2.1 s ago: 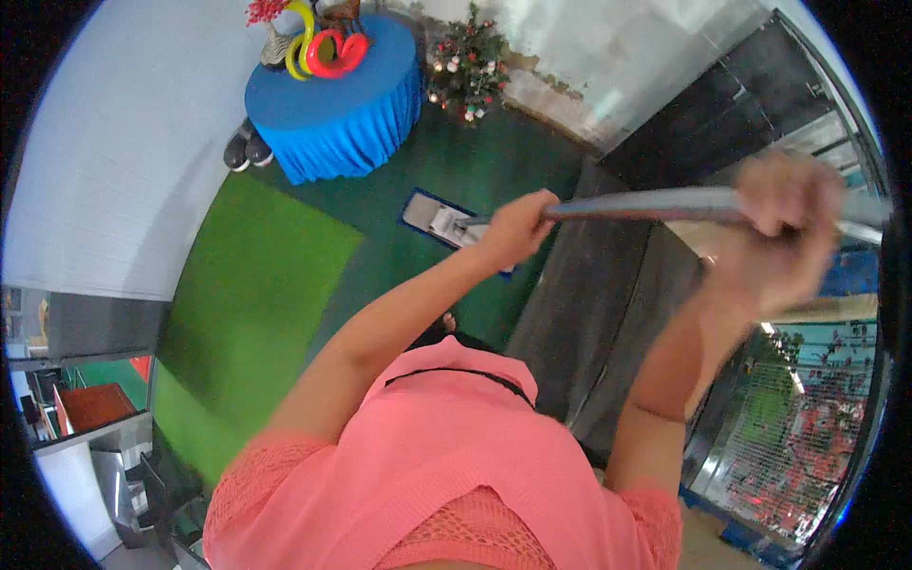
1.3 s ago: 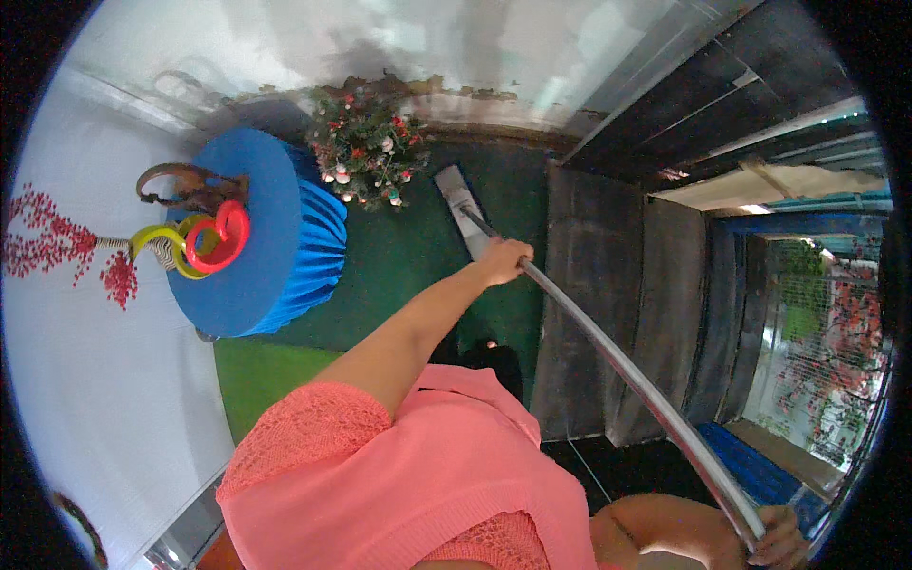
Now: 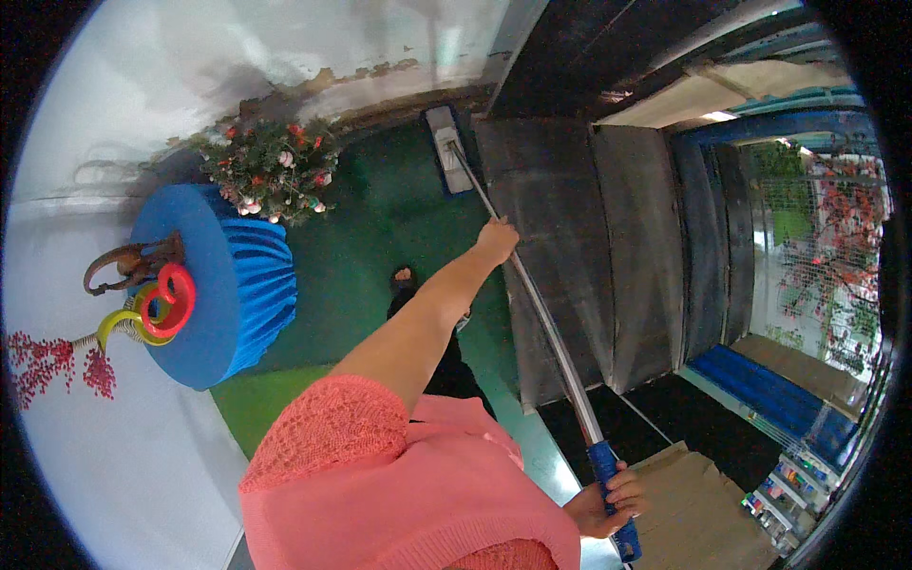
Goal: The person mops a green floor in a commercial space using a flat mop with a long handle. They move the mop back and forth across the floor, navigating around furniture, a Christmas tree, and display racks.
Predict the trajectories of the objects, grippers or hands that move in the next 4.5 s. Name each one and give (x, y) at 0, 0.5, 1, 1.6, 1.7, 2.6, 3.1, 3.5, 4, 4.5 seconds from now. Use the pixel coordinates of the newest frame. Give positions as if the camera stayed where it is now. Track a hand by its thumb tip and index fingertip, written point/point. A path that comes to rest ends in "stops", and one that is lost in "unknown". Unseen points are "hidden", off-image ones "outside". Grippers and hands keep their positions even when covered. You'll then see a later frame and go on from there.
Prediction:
flat mop with long metal handle and blue grip: (522, 272) (471, 273) (383, 313) (342, 339) (341, 354) (296, 484) (319, 509) (425, 517) (530, 409) (482, 504)
left hand: (506, 250)/(510, 242) (468, 266)/(471, 255) (395, 311)/(392, 300) (373, 323)/(367, 310) (374, 326)/(365, 316) (325, 435)/(325, 426) (347, 446)/(342, 439) (455, 421)/(450, 409) (531, 308)/(533, 284) (495, 431)/(493, 424)
right hand: (638, 506)/(620, 510) (708, 472)/(688, 489) (675, 393)/(665, 414) (676, 415)/(663, 411) (696, 500)/(705, 441) outside outside outside outside outside

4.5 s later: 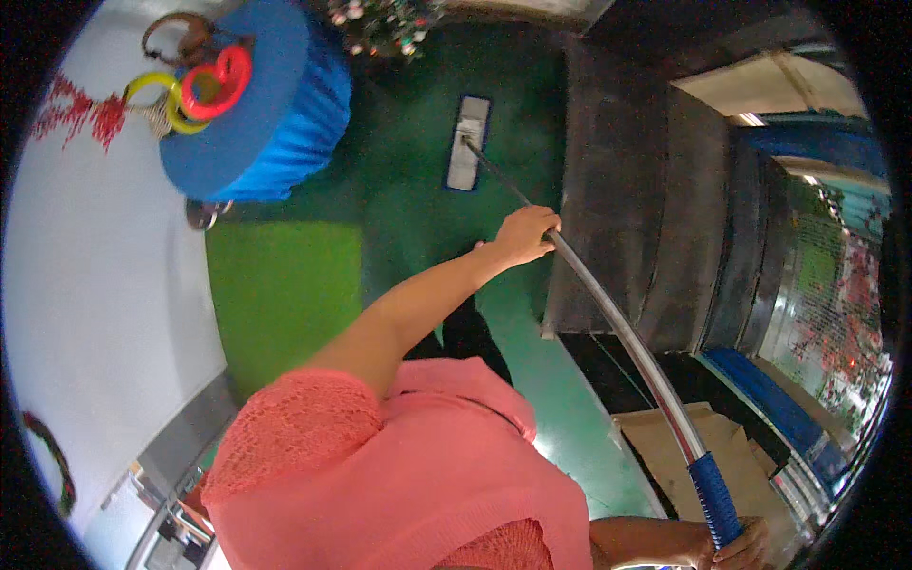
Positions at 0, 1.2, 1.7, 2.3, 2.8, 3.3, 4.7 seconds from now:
flat mop with long metal handle and blue grip: (564, 249) (578, 411) (568, 490) (506, 523) (429, 529) (541, 556) outside
left hand: (551, 246)/(554, 232) (577, 322)/(587, 306) (565, 432)/(569, 422) (516, 473)/(519, 469) (430, 459)/(430, 455) (549, 502)/(548, 496) (456, 552)/(451, 550)

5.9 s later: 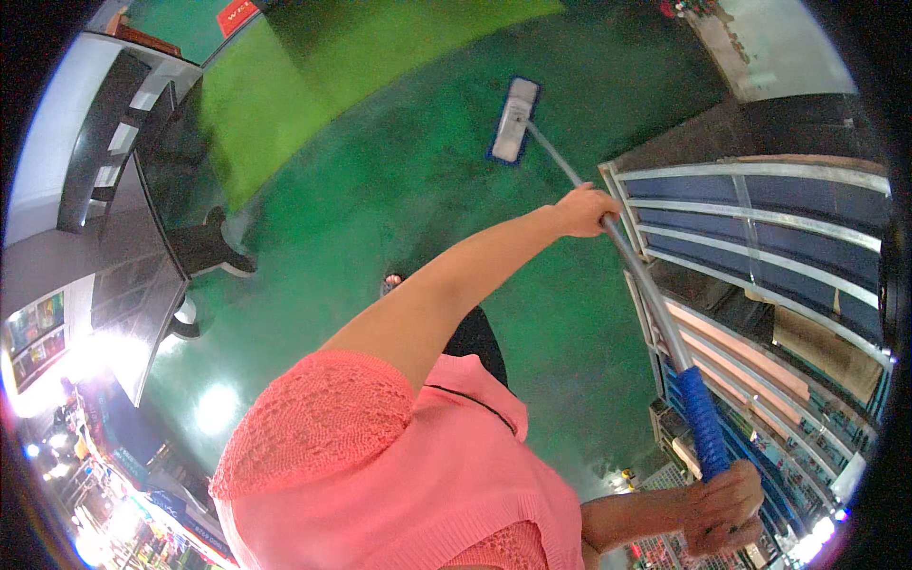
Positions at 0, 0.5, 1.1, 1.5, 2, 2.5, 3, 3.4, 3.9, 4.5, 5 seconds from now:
flat mop with long metal handle and blue grip: (618, 239) (473, 281) (263, 324) (474, 412) (617, 427) (628, 468) (585, 488) (425, 473) (426, 474) (600, 513) (627, 536)
left hand: (602, 232)/(611, 221) (490, 268)/(488, 253) (292, 288)/(284, 282) (476, 358)/(483, 341) (604, 389)/(612, 389) (616, 441)/(624, 443) (574, 461)/(581, 455) (429, 440)/(431, 430) (404, 403)/(412, 399) (592, 457)/(596, 459) (617, 510)/(620, 512)
right hand: (719, 530)/(716, 539) (679, 556)/(699, 552) (312, 466)/(323, 461) outside outside outside outside outside outside outside outside

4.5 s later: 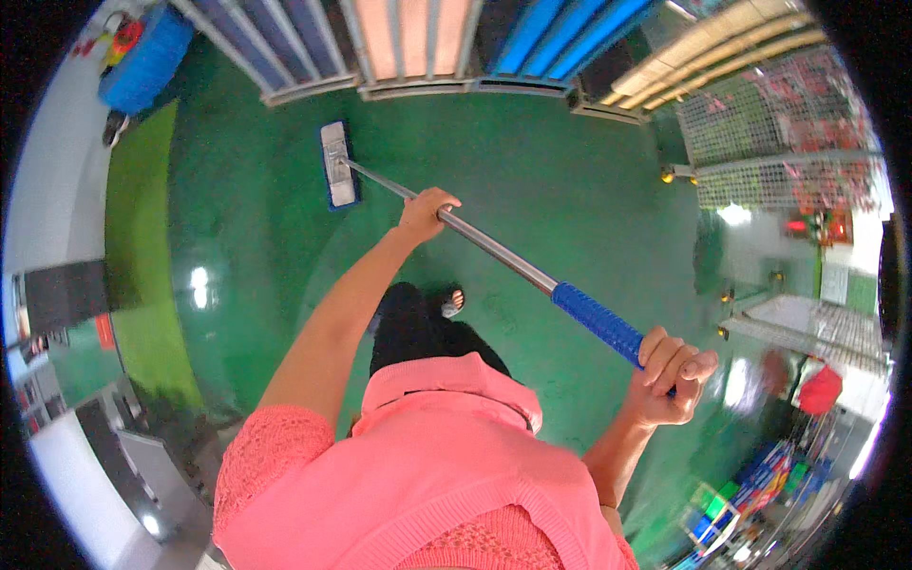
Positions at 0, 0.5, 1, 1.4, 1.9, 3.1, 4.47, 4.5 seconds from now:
flat mop with long metal handle and blue grip: (465, 228) (662, 195) (703, 197) (717, 194) (578, 191) (785, 230) (780, 239) (780, 238)
left hand: (448, 210)/(455, 205) (627, 200)/(634, 197) (682, 198)/(689, 196) (671, 208)/(678, 202) (484, 197)/(488, 190) (748, 235)/(751, 234) (757, 242)/(761, 242) (758, 241)/(762, 242)
right hand: (690, 375)/(688, 374) (827, 356)/(826, 360) (826, 396)/(819, 401) (857, 308)/(861, 303) (722, 212)/(720, 204) (856, 307)/(850, 318) (835, 303)/(833, 305) (834, 301)/(833, 303)

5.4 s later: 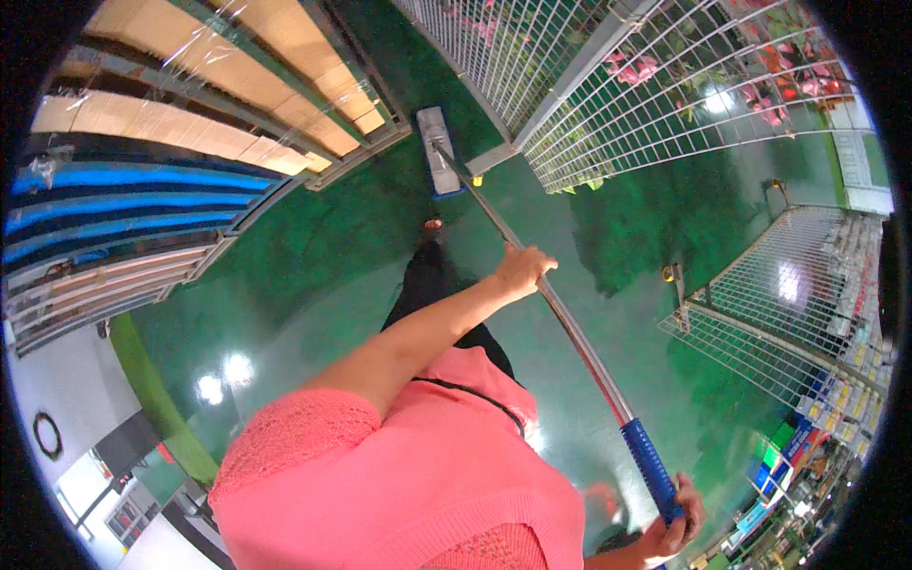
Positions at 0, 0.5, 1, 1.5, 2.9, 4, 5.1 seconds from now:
flat mop with long metal handle and blue grip: (553, 299) (529, 278) (433, 80) (407, 36) (424, 426) (471, 455) (681, 387)
left hand: (541, 277)/(554, 268) (523, 266)/(535, 252) (425, 162)/(428, 131) (431, 168)/(430, 145) (442, 407)/(432, 398) (463, 413)/(451, 390) (658, 350)/(664, 332)
right hand: (695, 497)/(698, 478) (618, 460)/(631, 428) (509, 182)/(517, 164) (470, 112)/(479, 99) outside/(558, 555) (611, 531)/(611, 515) (710, 525)/(723, 506)

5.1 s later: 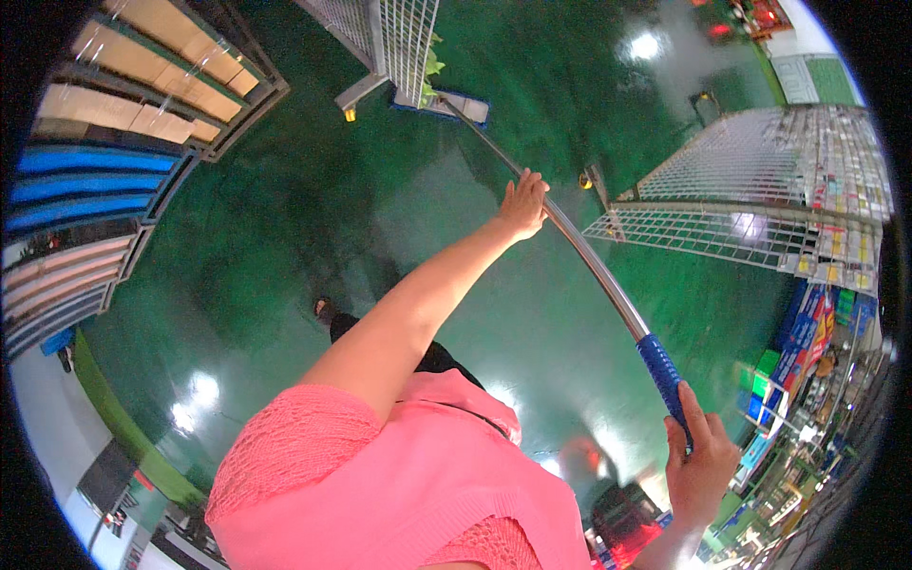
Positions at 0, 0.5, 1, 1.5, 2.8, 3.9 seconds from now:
flat mop with long metal handle and blue grip: (561, 222) (613, 323) (605, 372) (454, 414) (328, 459) (193, 493)
left hand: (544, 213)/(545, 188) (593, 309)/(600, 291) (588, 357)/(595, 347) (462, 385)/(461, 373) (339, 432)/(323, 426) (199, 465)/(193, 461)
right hand: (676, 428)/(689, 388) (657, 519)/(676, 493) (595, 550)/(624, 529) outside (428, 536)/(431, 519) (208, 551)/(191, 537)

